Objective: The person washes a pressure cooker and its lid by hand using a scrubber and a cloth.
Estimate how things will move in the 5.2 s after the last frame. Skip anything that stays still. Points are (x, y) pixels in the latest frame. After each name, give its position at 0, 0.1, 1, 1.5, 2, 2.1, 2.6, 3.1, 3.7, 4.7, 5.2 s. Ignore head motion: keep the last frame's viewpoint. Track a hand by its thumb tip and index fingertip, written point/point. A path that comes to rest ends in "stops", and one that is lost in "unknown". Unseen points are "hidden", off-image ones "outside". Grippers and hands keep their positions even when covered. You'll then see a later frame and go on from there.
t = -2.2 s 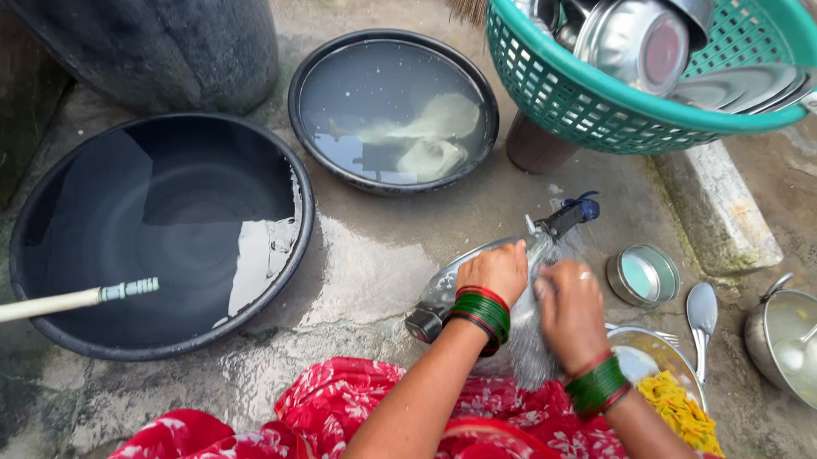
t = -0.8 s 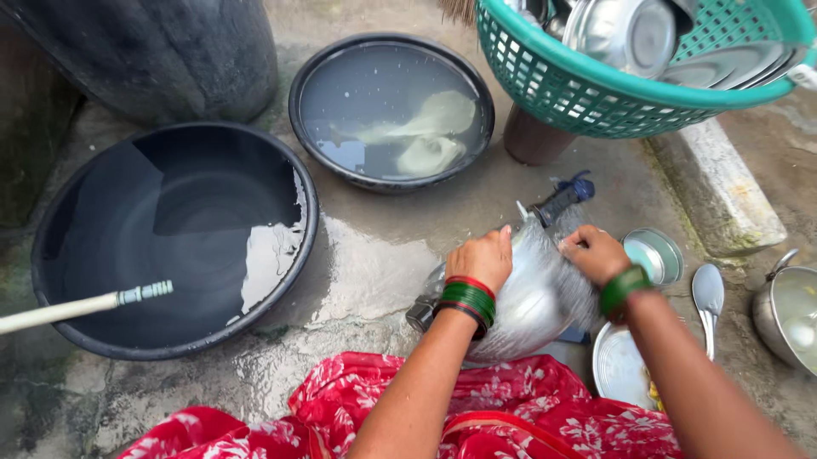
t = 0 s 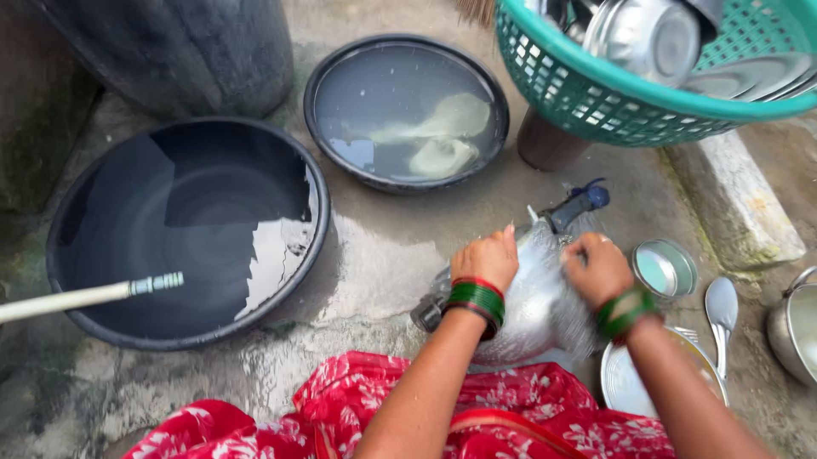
aluminium pressure cooker: (521, 293) (516, 291) (518, 292) (509, 282) (510, 281) (516, 280) (513, 278) (518, 296) (507, 296) (507, 287) (512, 286)
steel wool scrubber: (577, 300) (576, 301) (571, 311) (548, 314) (554, 320) (578, 282) (576, 297) (590, 301) (563, 334) (558, 321) (555, 313)
left hand: (511, 227)/(502, 248) (510, 224)/(500, 248) (520, 238)/(513, 256) (519, 224)/(513, 247) (519, 225)/(513, 246) (519, 228)/(512, 249) (520, 225)/(511, 246) (514, 247)/(504, 260) (580, 275)/(520, 238) (479, 223)/(490, 246) (546, 243)/(548, 260)
right hand: (564, 253)/(569, 245) (547, 292)/(553, 281) (565, 246)/(574, 230) (547, 258)/(551, 249) (555, 275)/(553, 266) (574, 243)/(572, 241) (564, 234)/(565, 232) (577, 247)/(581, 241) (563, 272)/(566, 257) (551, 247)/(546, 221) (560, 237)/(564, 214)

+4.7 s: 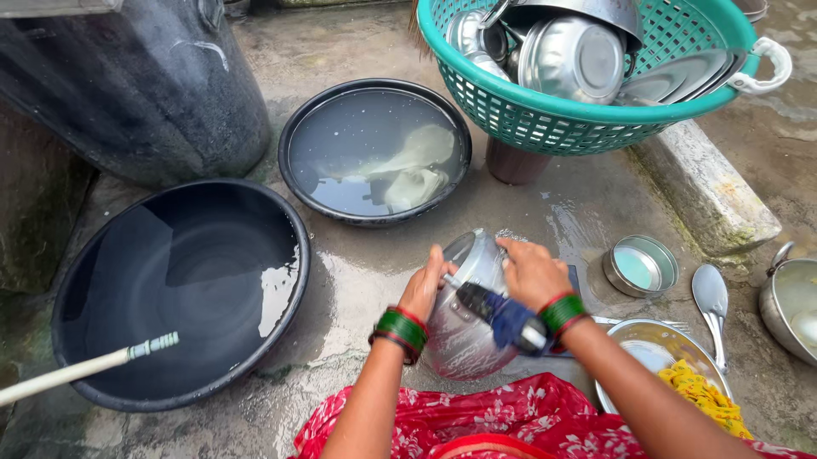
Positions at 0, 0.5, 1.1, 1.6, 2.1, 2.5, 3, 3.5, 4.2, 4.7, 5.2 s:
aluminium pressure cooker: (472, 306) (480, 304) (463, 303) (456, 309) (448, 296) (449, 293) (424, 293) (410, 292) stops
steel wool scrubber: (530, 332) (525, 325) (504, 336) (483, 347) (483, 256) (474, 241) (461, 258) (446, 330) (456, 276) (451, 290) (455, 306)
left hand: (434, 251)/(455, 269) (500, 260)/(513, 274) (468, 246)/(473, 266) (466, 245)/(472, 264) (457, 243)/(444, 254) (416, 240)/(407, 248) (377, 246)/(376, 258) (354, 251)/(360, 270) stops
right hand: (507, 263)/(501, 239) (518, 252)/(521, 229) (488, 252)/(495, 230) (486, 296)/(490, 252) (486, 294)/(479, 253) (469, 213)/(454, 209) (455, 227)/(443, 208) (445, 287)/(448, 254) (448, 241)/(441, 222) (446, 256)/(449, 227) (453, 296)/(462, 267)

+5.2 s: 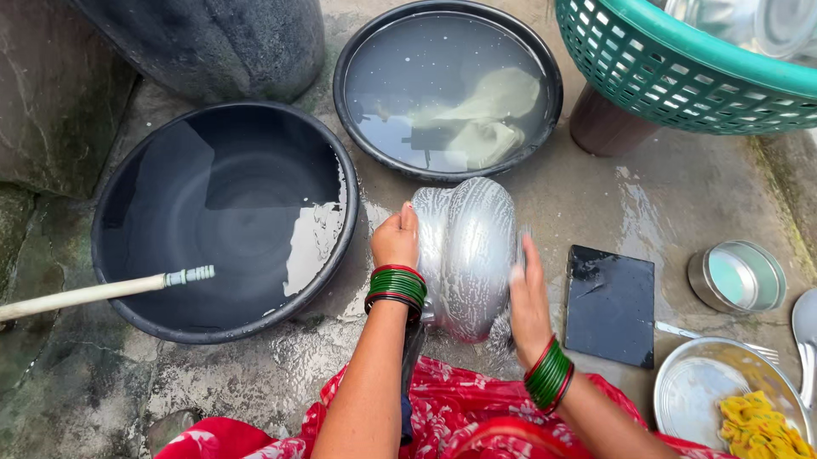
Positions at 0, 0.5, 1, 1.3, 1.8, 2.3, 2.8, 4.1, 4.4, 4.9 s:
aluminium pressure cooker: (465, 259) (465, 263) (464, 261) (465, 261) (469, 262) (469, 255) (541, 273) (541, 276) (543, 269) (551, 273)
steel wool scrubber: (516, 287) (509, 340) (517, 312) (511, 276) (518, 287) (528, 312) (687, 311) (644, 214) (510, 218) (531, 222)
left hand: (410, 206)/(409, 227) (407, 206)/(408, 228) (407, 208)/(410, 230) (410, 206)/(410, 228) (412, 209)/(411, 228) (420, 203)/(416, 228) (600, 323)/(578, 302) (485, 311)/(491, 231) (504, 294)/(519, 244) (520, 298)/(536, 246)
right hand: (517, 276)/(530, 244) (512, 276)/(512, 263) (520, 247)/(502, 252) (517, 229)/(523, 198) (523, 259)/(525, 231) (529, 273)/(514, 272) (714, 278)/(695, 256) (643, 190)/(658, 169) (530, 231)/(510, 211) (571, 224)/(545, 212)

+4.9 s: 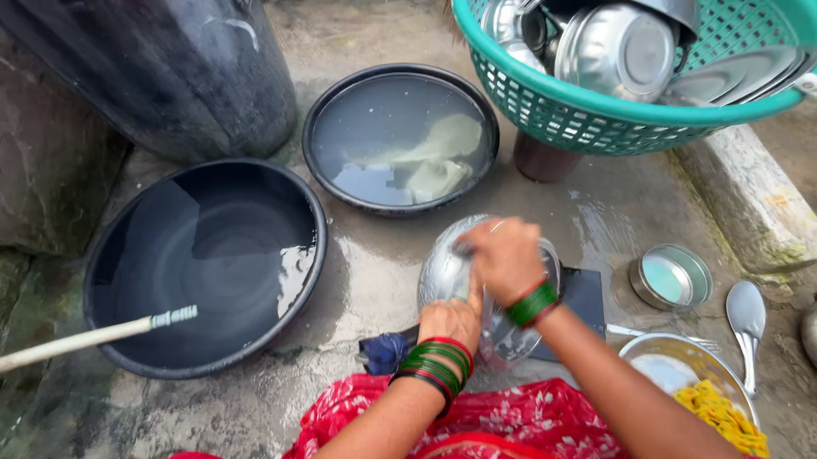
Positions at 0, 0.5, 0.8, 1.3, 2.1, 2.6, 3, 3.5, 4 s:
aluminium pressure cooker: (488, 291) (486, 289) (489, 293) (489, 287) (489, 290) (485, 291) (487, 289) (481, 290) (454, 282)
steel wool scrubber: (465, 247) (471, 236) (543, 234) (500, 220) (541, 247) (543, 260) (460, 251) (566, 266) (428, 278)
left hand: (464, 316)/(472, 268) (457, 318)/(466, 273) (456, 316)/(466, 269) (457, 316)/(469, 271) (449, 321)/(463, 269) (449, 317)/(460, 270) (458, 311)/(469, 269) (438, 297)/(454, 251) (396, 310)/(391, 256)
right hand: (497, 246)/(476, 238) (487, 242)/(475, 232) (555, 228)/(550, 215) (524, 225)/(514, 210) (557, 233)/(549, 218) (557, 239)/(559, 223) (478, 261)/(463, 248) (584, 238)/(588, 228) (425, 289)/(416, 276)

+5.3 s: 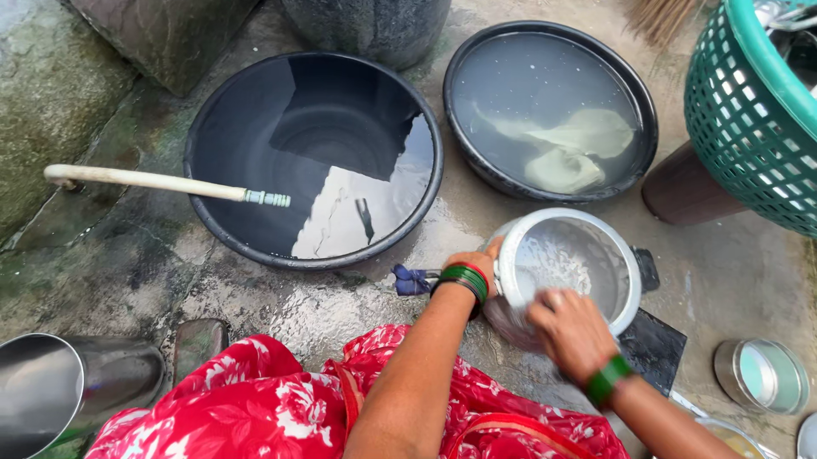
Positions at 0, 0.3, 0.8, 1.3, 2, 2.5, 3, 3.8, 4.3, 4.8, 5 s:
aluminium pressure cooker: (562, 278) (560, 274) (559, 273) (563, 276) (561, 275) (562, 277) (580, 292) (612, 294) (579, 283) (561, 271) (550, 270)
steel wool scrubber: (536, 324) (516, 277) (503, 274) (511, 263) (513, 271) (524, 229) (574, 242) (649, 235) (635, 324) (617, 221) (609, 306)
left hand: (486, 289)/(497, 237) (485, 287)/(488, 233) (488, 291)/(488, 234) (491, 289)/(489, 237) (499, 284)/(487, 239) (494, 292)/(485, 241) (526, 288)/(537, 246) (555, 291)/(580, 254) (511, 275)/(531, 232) (495, 288)/(501, 230) (488, 286)/(484, 232)
right hand: (541, 325)/(532, 318) (524, 282)/(517, 273) (517, 287)/(513, 276) (519, 270)/(514, 260) (522, 266)/(518, 252) (531, 237)/(530, 222) (576, 255)/(577, 235) (667, 231)/(665, 231) (663, 279)/(667, 264) (608, 237)/(619, 205) (614, 281)/(637, 251)

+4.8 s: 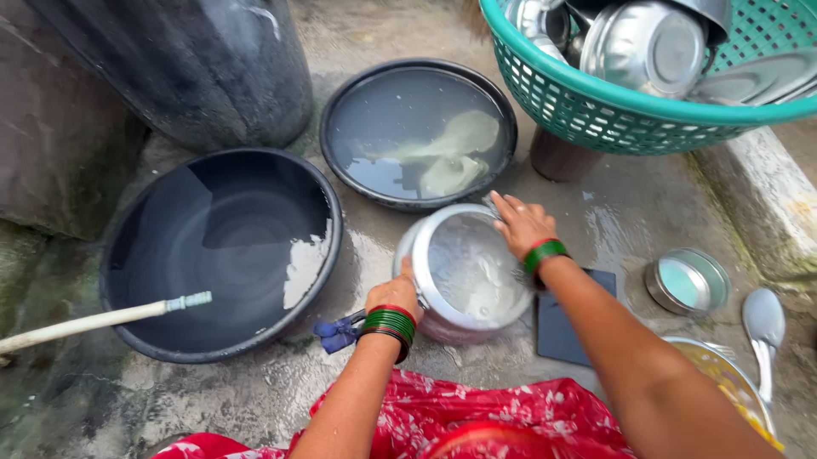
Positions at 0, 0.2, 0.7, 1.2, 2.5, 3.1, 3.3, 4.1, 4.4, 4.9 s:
aluminium pressure cooker: (465, 272) (458, 273) (451, 271) (456, 275) (449, 268) (449, 271) (443, 269) (449, 272) (449, 266) (457, 269)
steel wool scrubber: (498, 210) (520, 286) (509, 267) (529, 310) (477, 278) (475, 289) (500, 238) (481, 297) (402, 266) (388, 278)
left hand: (414, 309)/(402, 255) (409, 309)/(392, 261) (409, 304)/(386, 268) (409, 310)/(386, 271) (433, 316)/(385, 286) (432, 316)/(386, 290) (433, 314)/(384, 287) (425, 314)/(384, 288) (422, 308)/(385, 287) (428, 311)/(407, 298)
right hand: (497, 227)/(494, 196) (515, 262)/(524, 229) (498, 235)/(500, 210) (529, 283)/(529, 269) (492, 304)/(486, 286) (482, 316)/(482, 297) (509, 268)/(509, 251) (490, 323)/(484, 305) (418, 294)/(417, 286) (413, 297)/(409, 292)

